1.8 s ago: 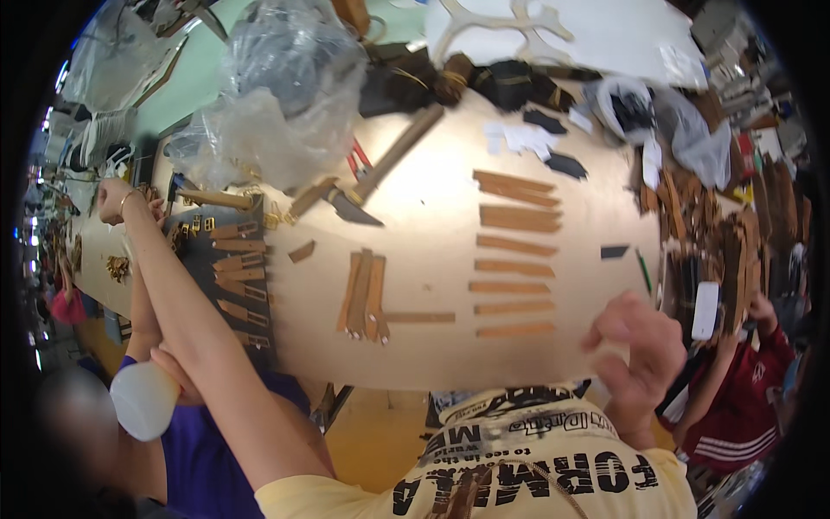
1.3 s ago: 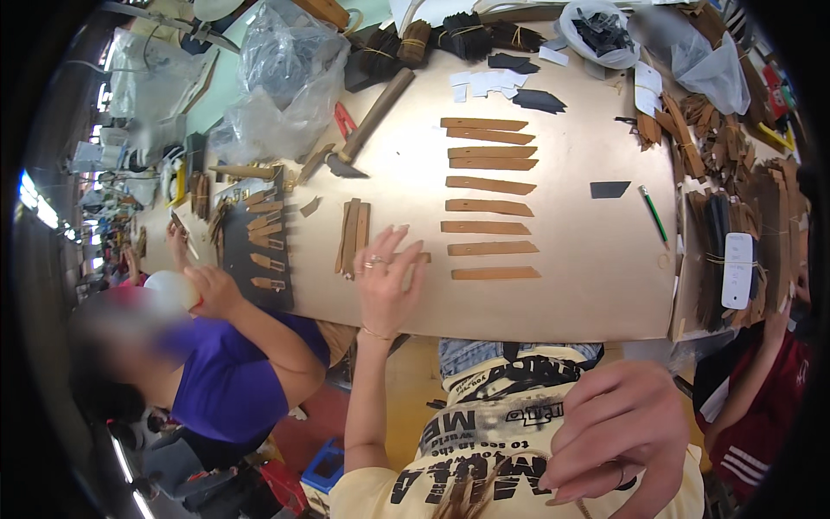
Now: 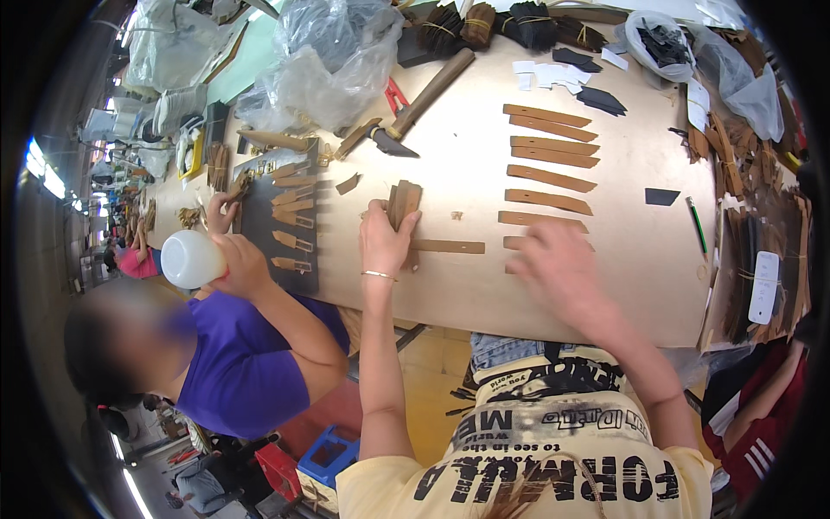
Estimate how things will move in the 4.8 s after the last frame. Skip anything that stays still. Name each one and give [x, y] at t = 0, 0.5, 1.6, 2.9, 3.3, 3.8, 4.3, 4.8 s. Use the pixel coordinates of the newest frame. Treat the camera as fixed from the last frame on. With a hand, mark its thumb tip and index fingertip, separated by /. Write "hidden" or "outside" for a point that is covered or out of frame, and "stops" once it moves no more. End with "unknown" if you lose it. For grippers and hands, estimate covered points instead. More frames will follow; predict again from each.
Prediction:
bunch of brown leather strips: [405, 210] [397, 221] [380, 252] [423, 287] [436, 286] [441, 283] [401, 267] [411, 272]
brown leather strip: [449, 247] [445, 297] [562, 294] [524, 298] [545, 290] [530, 297] [491, 269] [546, 302]
left hand: [417, 212]/[390, 211] [401, 219]/[382, 206] [376, 232]/[379, 229] [406, 268]/[421, 248] [415, 267]/[433, 244] [423, 265]/[439, 242] [374, 251]/[388, 226] [388, 259]/[405, 233]
right hand: [515, 265]/[518, 247] [485, 312]/[477, 290] [585, 304]/[594, 295] [546, 310]/[553, 303] [570, 313]/[580, 299] [549, 309]/[556, 302] [517, 290]/[521, 279] [566, 314]/[576, 296]

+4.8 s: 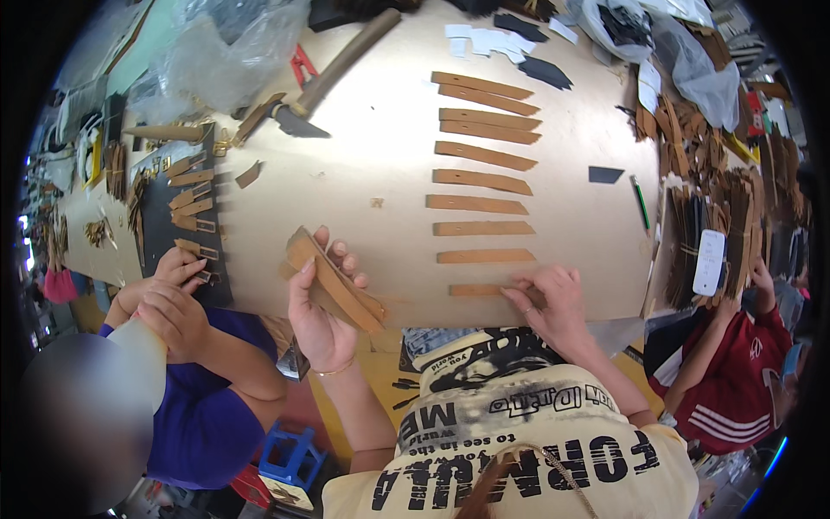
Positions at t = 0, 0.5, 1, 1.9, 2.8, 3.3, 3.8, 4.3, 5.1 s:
bunch of brown leather strips: [335, 280] [343, 282] [297, 278] [315, 262] [324, 253] [331, 273] [323, 283] [329, 283] [313, 276]
brown leather strip: [485, 289] [468, 291] [351, 179] stops
brown leather strip: hidden hidden hidden [331, 219] [341, 199] stops
brown leather strip: hidden hidden hidden hidden hidden [329, 232] [336, 216] [328, 220] [328, 220]
left hand: [304, 265]/[320, 230] [314, 267]/[331, 228] [272, 271]/[279, 228] [307, 238]/[302, 221] [296, 241]/[306, 207] [317, 260]/[313, 240] [302, 268]/[298, 252] [327, 260]/[316, 247] [329, 262]/[327, 260]
right hand: [506, 297]/[515, 278] [491, 301]/[494, 290] [377, 172]/[385, 176] [383, 228]/[369, 211] [372, 242]/[377, 218] [359, 257]/[368, 250] [366, 216]/[376, 208] [361, 272]/[359, 257] [372, 230]/[379, 227]

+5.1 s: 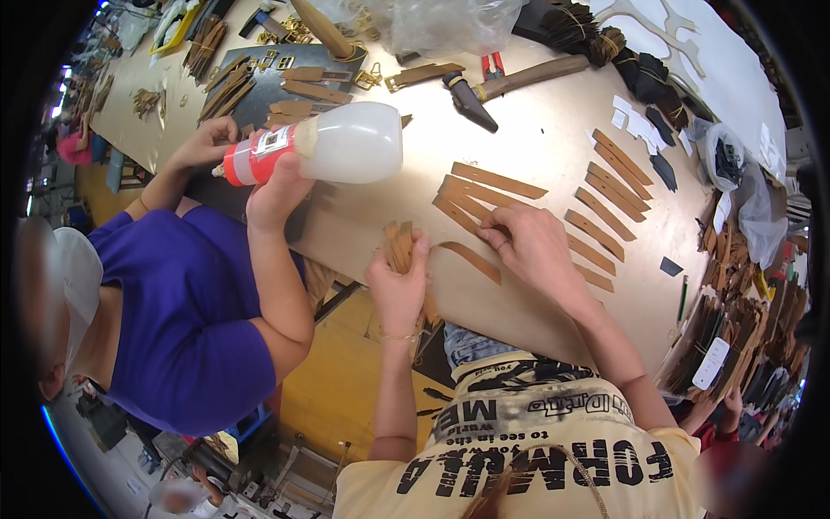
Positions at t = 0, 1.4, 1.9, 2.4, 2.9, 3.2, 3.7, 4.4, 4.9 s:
bunch of brown leather strips: [401, 249] [438, 237] [383, 234] [415, 264] [419, 253] [422, 255] [439, 234] [410, 262] [419, 266]
brown leather strip: [499, 180] [499, 180] [499, 180] [525, 152] [518, 148] [506, 142] [524, 126] stops
brown leather strip: [489, 195] [489, 195] [498, 200] [503, 179] [509, 156] stops
brown leather strip: [463, 219] [470, 224] [449, 215] [473, 173] [489, 181] stops
brown leather strip: [472, 258] [455, 259] [448, 253] [471, 201] [478, 206] stops
brown leather strip: hidden hidden hidden hidden hidden hidden hidden [447, 244] [465, 228]
wooden-handled hammer: [521, 80] [521, 80] [521, 80] [521, 80] [510, 58] stops
left hand: [427, 243]/[418, 240] [438, 246]/[428, 238] [402, 230]/[389, 222] [432, 262]/[425, 251] [420, 230]/[438, 211] [401, 234]/[425, 206] [417, 219]/[439, 180] [435, 245]/[420, 225] [407, 248]/[414, 223]
right hand: [487, 233]/[492, 233] [458, 284]/[473, 239] [444, 270]/[430, 220] [470, 206]/[458, 160] [481, 70]/[487, 54] [494, 142]/[486, 121] [481, 222]/[483, 203] [469, 250]/[479, 250] [506, 241]/[517, 234]

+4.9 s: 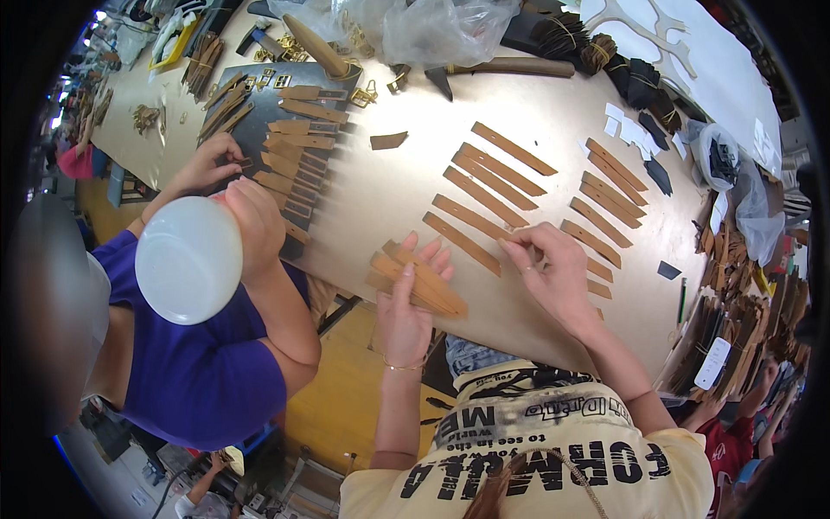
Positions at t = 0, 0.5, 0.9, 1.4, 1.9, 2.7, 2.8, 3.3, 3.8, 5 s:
bunch of brown leather strips: [419, 280] [429, 289] [365, 290] [408, 285] [451, 205] [453, 223] [446, 227] [349, 302] [414, 276] [493, 108]
brown leather strip: hidden [441, 275] [440, 254] [451, 257] stops
brown leather strip: hidden hidden hidden [413, 291] [479, 139] [514, 149] stops
brown leather strip: hidden hidden hidden hidden hidden hidden [451, 225] [414, 284] hidden [435, 288]
left hand: [407, 263]/[413, 237] [432, 270]/[423, 250] [350, 269]/[346, 247] [407, 293]/[406, 240] [450, 176]/[439, 148] [449, 223]/[440, 170] [443, 228]/[431, 177] [339, 297]/[326, 274] [400, 277]/[394, 236] [494, 81]/[494, 70]
right hand: [503, 253]/[514, 246] [465, 290]/[468, 287] [465, 271]/[469, 266] [444, 314]/[452, 301] [516, 148]/[519, 146] [507, 215]/[504, 209] [485, 244]/[485, 232] [442, 298]/[449, 295] [443, 316]/[451, 288] [531, 119]/[539, 125]

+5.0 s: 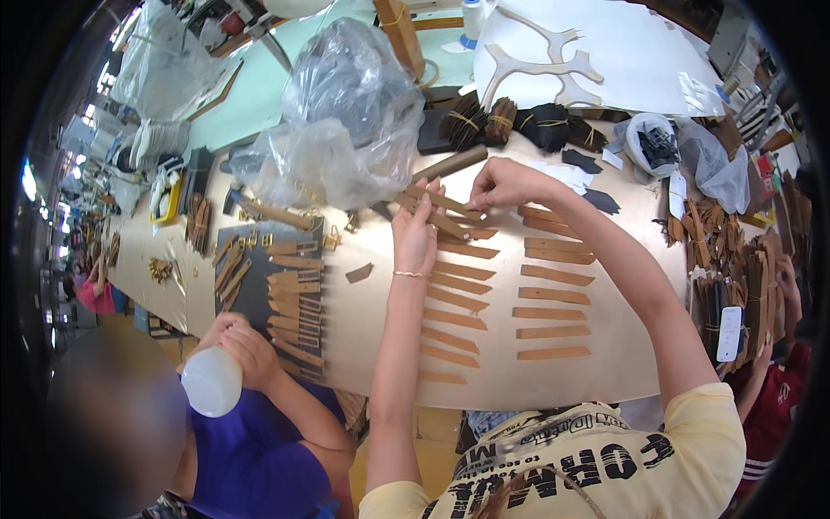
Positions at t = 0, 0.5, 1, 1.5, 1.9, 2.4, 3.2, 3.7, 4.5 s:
bunch of brown leather strips: [434, 213] [418, 244] [376, 410] [363, 426] [380, 410] [427, 404] [431, 399] [426, 402] [467, 390]
brown leather strip: [450, 340] [450, 340] [450, 340] [421, 340] [436, 351] stops
brown leather strip: [441, 378] [441, 378] [441, 378] [420, 368] [423, 355] [430, 363] [430, 363] [430, 363] hidden
brown leather strip: [447, 202] [444, 221] [412, 396] [423, 386] hidden hidden [421, 383] [419, 383] [414, 359]
left hand: [425, 191]/[425, 178] [409, 212]/[419, 201] [401, 392]/[388, 383] [361, 398]/[355, 388] [370, 390]/[375, 370] [388, 381]/[393, 357] [408, 391]/[390, 376] [408, 395]/[382, 382] [422, 384]/[392, 365]
right hand: [467, 211]/[478, 210] [460, 223]/[456, 215] [459, 403]/[443, 398] [453, 391]/[429, 375] [457, 413]/[430, 391] [458, 422]/[435, 385] [463, 406]/[451, 391] [462, 404]/[446, 389] [481, 390]/[471, 363]

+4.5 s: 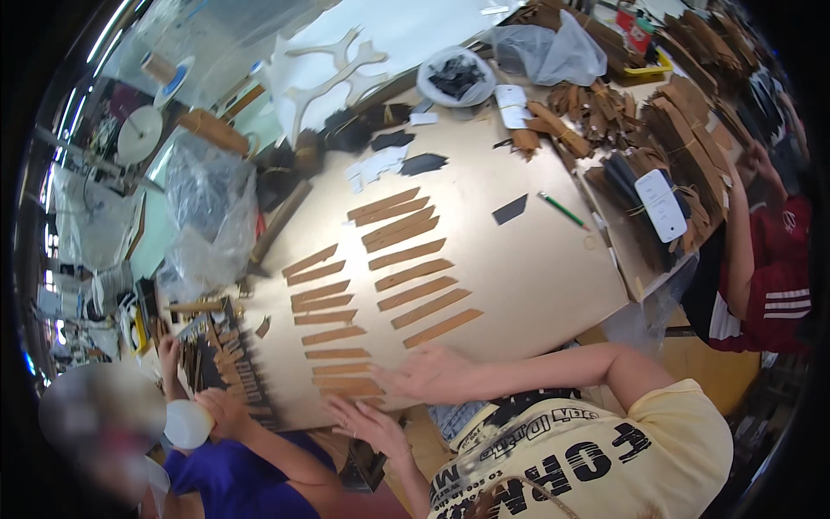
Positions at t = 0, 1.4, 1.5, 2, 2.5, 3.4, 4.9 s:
bunch of small black strips: hidden hidden hidden hidden hidden [457, 64] [532, 229]
left hand: [358, 402]/[331, 395] [377, 188]/[368, 174] [365, 184]/[359, 175] [334, 197]/[333, 188] [424, 138]/[424, 110] [436, 100]/[423, 71] [489, 279]/[491, 272]
right hand: [402, 390]/[383, 368] [392, 151]/[392, 147] [367, 146]/[366, 141] [451, 97]/[455, 83] [454, 97]/[452, 92] [455, 61]/[458, 55] [508, 285]/[511, 277]

